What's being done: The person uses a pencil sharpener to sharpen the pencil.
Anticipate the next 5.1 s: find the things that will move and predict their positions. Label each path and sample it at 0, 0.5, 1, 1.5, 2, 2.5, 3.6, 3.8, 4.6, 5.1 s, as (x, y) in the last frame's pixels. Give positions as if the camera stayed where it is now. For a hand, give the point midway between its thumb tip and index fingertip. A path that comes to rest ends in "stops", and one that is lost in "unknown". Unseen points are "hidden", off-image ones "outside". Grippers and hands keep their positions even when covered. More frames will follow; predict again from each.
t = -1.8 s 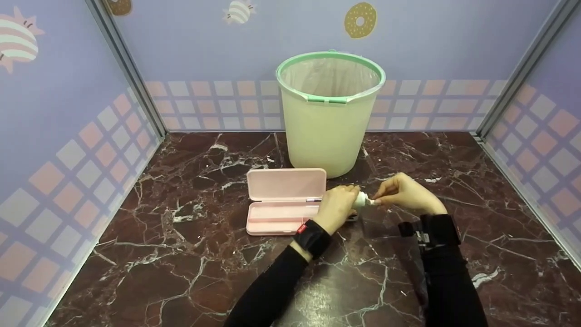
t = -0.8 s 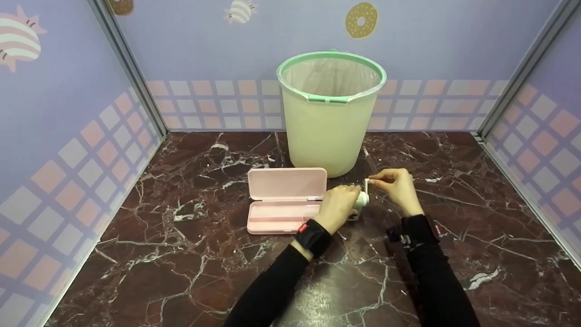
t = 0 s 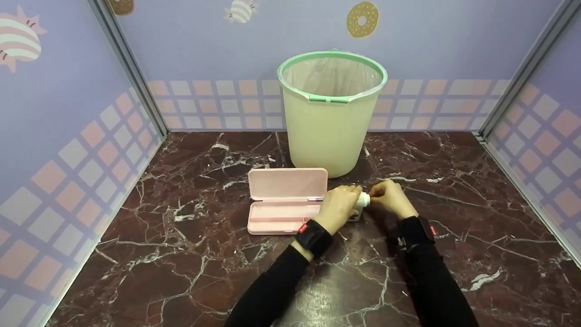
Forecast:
right hand: (365, 197) (367, 214) (372, 214) (373, 207) (373, 192) (369, 178) (365, 201) (365, 208) stops

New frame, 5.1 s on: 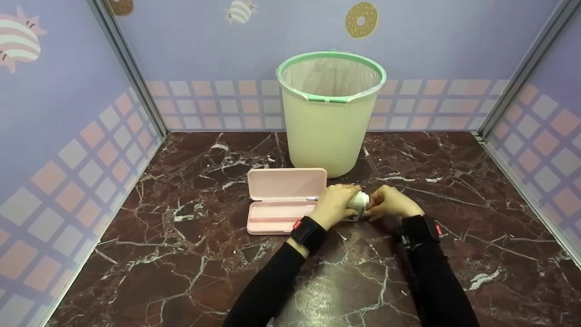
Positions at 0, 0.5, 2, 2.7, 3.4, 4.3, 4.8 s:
short dark pencil: (314, 198) hidden (328, 199) (323, 201) (303, 194) (289, 195) (285, 205)
left hand: (355, 197) (340, 191) (325, 197) (319, 199) (295, 194) (279, 195) (275, 203)
right hand: (364, 210) (364, 208) (335, 195) stops

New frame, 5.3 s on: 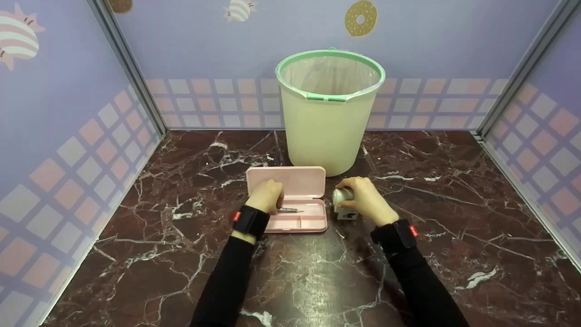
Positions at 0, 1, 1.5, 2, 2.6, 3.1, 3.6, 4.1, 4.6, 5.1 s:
pink pencil case: (286, 200) (286, 200) (285, 199) (268, 199) stops
left hand: (272, 206) (250, 195) (244, 199) (226, 199) (254, 186) (319, 194) (328, 201) (331, 205) stops
right hand: (334, 194) (326, 220) (320, 218) (304, 224) (317, 197) (344, 195) (346, 197) (345, 195) (346, 195) (341, 194)

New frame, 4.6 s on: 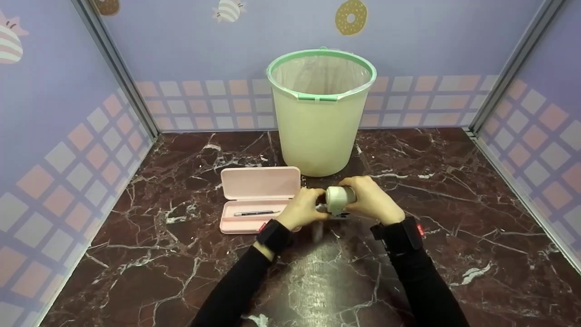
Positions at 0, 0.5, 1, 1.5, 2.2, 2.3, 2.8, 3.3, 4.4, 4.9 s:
white hand-crank pencil sharpener: (338, 200) (333, 195) (335, 191) (334, 199) (334, 211) (335, 212) (338, 208) (338, 197) (335, 186) (331, 185)
left hand: (325, 204) (329, 203) (328, 200) (325, 199) (325, 206) (325, 205) (325, 202) (333, 196) (329, 186) (324, 185)
right hand: (340, 195) (335, 194) (333, 190) (339, 185) (332, 208) (333, 208) (336, 200) (336, 191) (339, 192) (347, 191)

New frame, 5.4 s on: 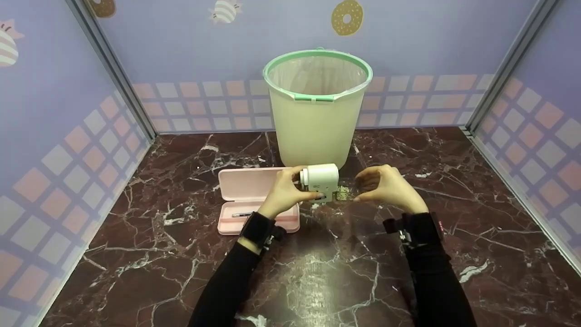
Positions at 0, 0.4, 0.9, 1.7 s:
clear shavings drawer: (349, 189) (355, 180) (363, 167) hidden
right hand: (352, 187) (360, 178) (367, 162) unknown

